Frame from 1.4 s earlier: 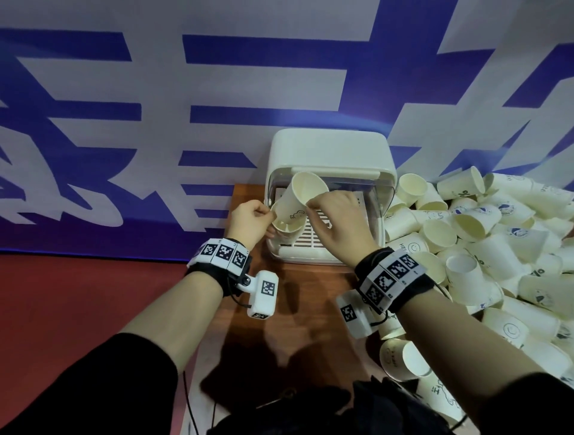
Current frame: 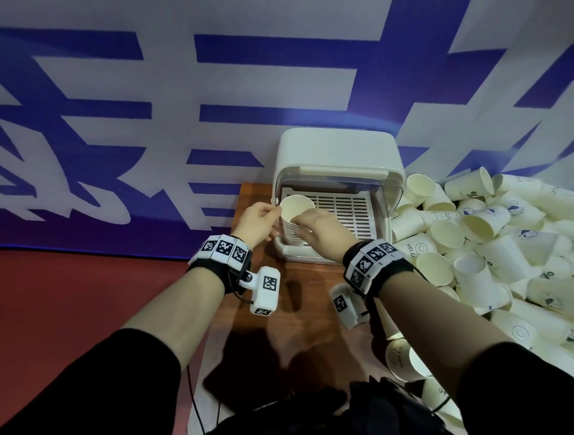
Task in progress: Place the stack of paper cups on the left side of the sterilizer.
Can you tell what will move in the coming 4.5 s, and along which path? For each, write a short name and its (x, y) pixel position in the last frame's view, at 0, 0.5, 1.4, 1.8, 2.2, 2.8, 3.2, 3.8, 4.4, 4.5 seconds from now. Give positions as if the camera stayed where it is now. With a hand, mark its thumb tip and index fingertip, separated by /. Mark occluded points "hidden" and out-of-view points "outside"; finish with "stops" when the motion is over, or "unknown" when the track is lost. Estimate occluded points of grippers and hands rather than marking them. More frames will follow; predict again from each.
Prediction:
white paper cup with smiley: (408, 361) (408, 361) (412, 359) (410, 361) (401, 361) (368, 355) (369, 355) (347, 348) (300, 274) (291, 249)
white paper cup with line drawing: (439, 396) (439, 396) (439, 396) (447, 402) (443, 393) (418, 386) (423, 390) (403, 360) (351, 260) (346, 242)
left hand: (279, 205)/(277, 207) (326, 229)/(321, 222) (423, 375)/(420, 332) (431, 386)/(435, 344) (410, 383)/(408, 348) (375, 385)/(387, 329) (385, 382)/(386, 343) (359, 365)/(360, 333) (311, 293)/(298, 261) (301, 266)/(286, 235)
right hand: (296, 230)/(292, 222) (352, 237)/(345, 229) (465, 357)/(446, 346) (448, 427)/(438, 375) (452, 381)/(451, 382) (438, 377)/(429, 372) outside/(418, 377) (414, 380)/(414, 349) (351, 281)/(359, 260) (341, 257)/(354, 245)

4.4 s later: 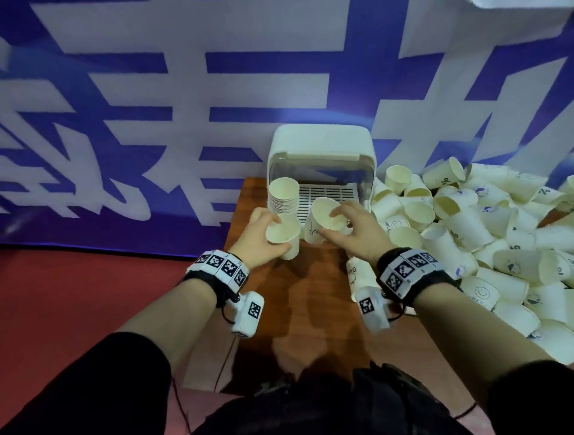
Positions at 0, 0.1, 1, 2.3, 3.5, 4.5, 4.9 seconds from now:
white paper cup with smiley: (284, 236) (275, 212) (276, 177) hidden hidden hidden hidden
white paper cup with line drawing: (324, 220) (319, 203) (310, 147) (286, 191) hidden hidden hidden
white paper cup with black lettering: (361, 274) (361, 274) (361, 274) (361, 274) (361, 274) (373, 288) (371, 293)
left hand: (290, 245)/(281, 221) (282, 222)/(270, 197) (288, 187)/(272, 162) (264, 176)/(266, 172) (319, 213)/(322, 201) (364, 301)/(383, 267) (361, 297)/(382, 275)
right hand: (321, 231)/(330, 218) (311, 210)/(324, 203) (307, 155)/(319, 153) (278, 199)/(288, 173) (343, 222)/(349, 218) (416, 272)/(405, 253) (419, 250)/(413, 248)

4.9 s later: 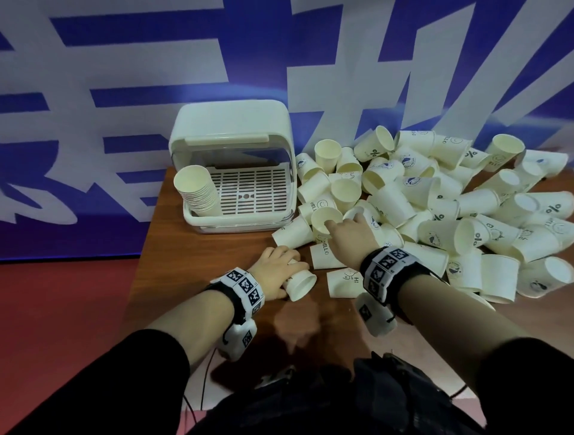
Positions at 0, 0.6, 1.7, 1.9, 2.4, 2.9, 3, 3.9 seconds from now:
white paper cup with black lettering: (299, 283) (298, 256) (263, 211) (230, 204) (157, 162) (173, 164) (174, 167) hidden
white paper cup with blue logo: (358, 217) (357, 223) (319, 191) (291, 188) (228, 156) (201, 127) (195, 131) (189, 180)
left hand: (287, 290)/(307, 263) (296, 272)/(297, 233) (277, 224)/(253, 191) (246, 215)/(220, 182) (179, 175)/(146, 149) (191, 176)/(169, 151) (193, 178)/(171, 153) (196, 201)/(183, 172)
right hand: (340, 235)/(336, 232) (353, 248)/(377, 215) (313, 210)/(333, 184) (287, 200)/(311, 171) (220, 162)/(233, 125) (194, 131)/(209, 96) (187, 138)/(198, 101) (170, 190)/(184, 161)

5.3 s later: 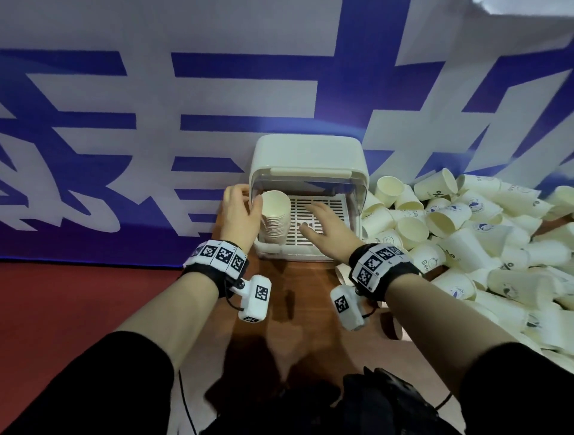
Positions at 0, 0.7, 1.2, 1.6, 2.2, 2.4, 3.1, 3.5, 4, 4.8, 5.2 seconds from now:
white paper cup: (353, 268) (353, 268) (358, 272) (359, 274) (338, 266) (327, 251) (270, 200) (268, 185) (270, 201) hidden hidden
white paper cup with black print: (399, 265) (399, 265) (398, 261) (398, 260) (397, 246) (387, 235) (334, 188) (327, 149) (294, 170) (277, 204) hidden
left hand: (258, 194)/(251, 187) (359, 274)/(354, 256) (368, 288)/(357, 255) (373, 285)/(357, 261) (354, 287)/(333, 250) (350, 278)/(321, 232) (288, 225)/(258, 191) (285, 201)/(255, 171) (283, 216)/(260, 188) (247, 202)/(254, 195) (257, 199)/(260, 195)
right hand: (300, 224)/(305, 203) (414, 260)/(413, 245) (393, 274)/(392, 233) (398, 274)/(392, 238) (392, 255)/(397, 220) (382, 245)/(385, 205) (328, 197)/(345, 155) (324, 159)/(348, 122) (292, 180)/(304, 142) (272, 216)/(273, 182) (273, 219)/(278, 187)

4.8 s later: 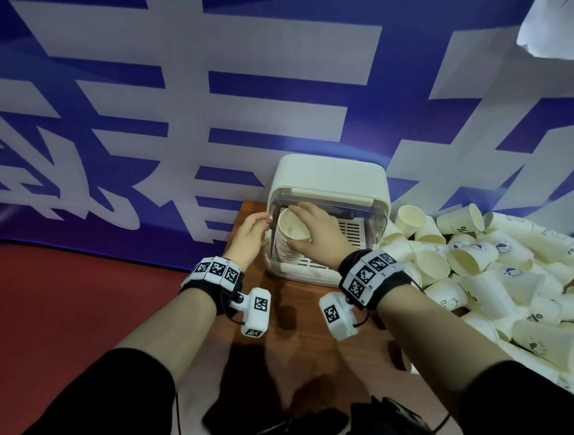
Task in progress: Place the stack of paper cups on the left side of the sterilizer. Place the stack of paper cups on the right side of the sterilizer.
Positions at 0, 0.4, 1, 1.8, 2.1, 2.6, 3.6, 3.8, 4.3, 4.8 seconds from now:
stack of white paper cups: (289, 240) (289, 240) (290, 236) (303, 223) (301, 216) (295, 212) stops
white paper cup with smiley: (413, 331) (413, 331) (413, 331) (413, 331) (413, 331) (413, 331) (413, 331) (413, 331) (413, 331) (419, 319)
left hand: (263, 220)/(270, 213) (274, 218)/(277, 213) (275, 216)/(277, 216) (292, 215)/(291, 217) (303, 212)/(290, 210) (308, 220)/(288, 204) (299, 247)/(294, 230) (326, 260)/(326, 250) (409, 311)/(398, 293) (418, 328)/(402, 292)
right hand: (287, 237)/(291, 203) (287, 240)/(296, 207) (287, 236)/(305, 206) (297, 233)/(309, 218) (298, 223)/(308, 215) (297, 216)/(305, 210) (338, 239)/(341, 230) (368, 261)/(366, 265) (451, 353)/(447, 343) (453, 350)/(465, 360)

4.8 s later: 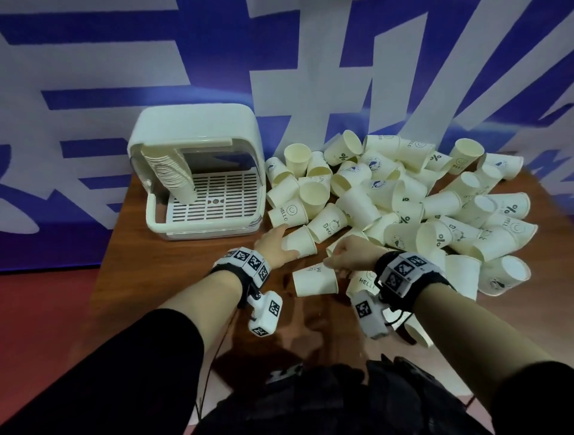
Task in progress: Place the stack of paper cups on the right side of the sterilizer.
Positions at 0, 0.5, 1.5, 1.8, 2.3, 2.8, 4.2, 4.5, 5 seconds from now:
white paper cup with smiley: (299, 243) (291, 245) (277, 231) (278, 230) (244, 223) (186, 197) (167, 209) (166, 210) (162, 201)
white paper cup with small print: (315, 280) (310, 278) (293, 204) (286, 208) (249, 208) (200, 183) (169, 202) (167, 202) (162, 195)
left hand: (299, 252)/(287, 224) (305, 259)/(280, 237) (286, 251)/(266, 212) (294, 245)/(275, 208) (261, 234)/(243, 199) (171, 191)/(172, 180) (155, 202)/(156, 193) (154, 203)/(156, 195) (172, 193)/(162, 181)
right hand: (324, 262)/(335, 268) (325, 270)/(325, 268) (309, 194)/(303, 190) (294, 213)/(287, 208) (251, 219)/(242, 213) (201, 201)/(193, 197) (180, 215)/(179, 210) (171, 216)/(178, 210) (218, 209)/(216, 202)

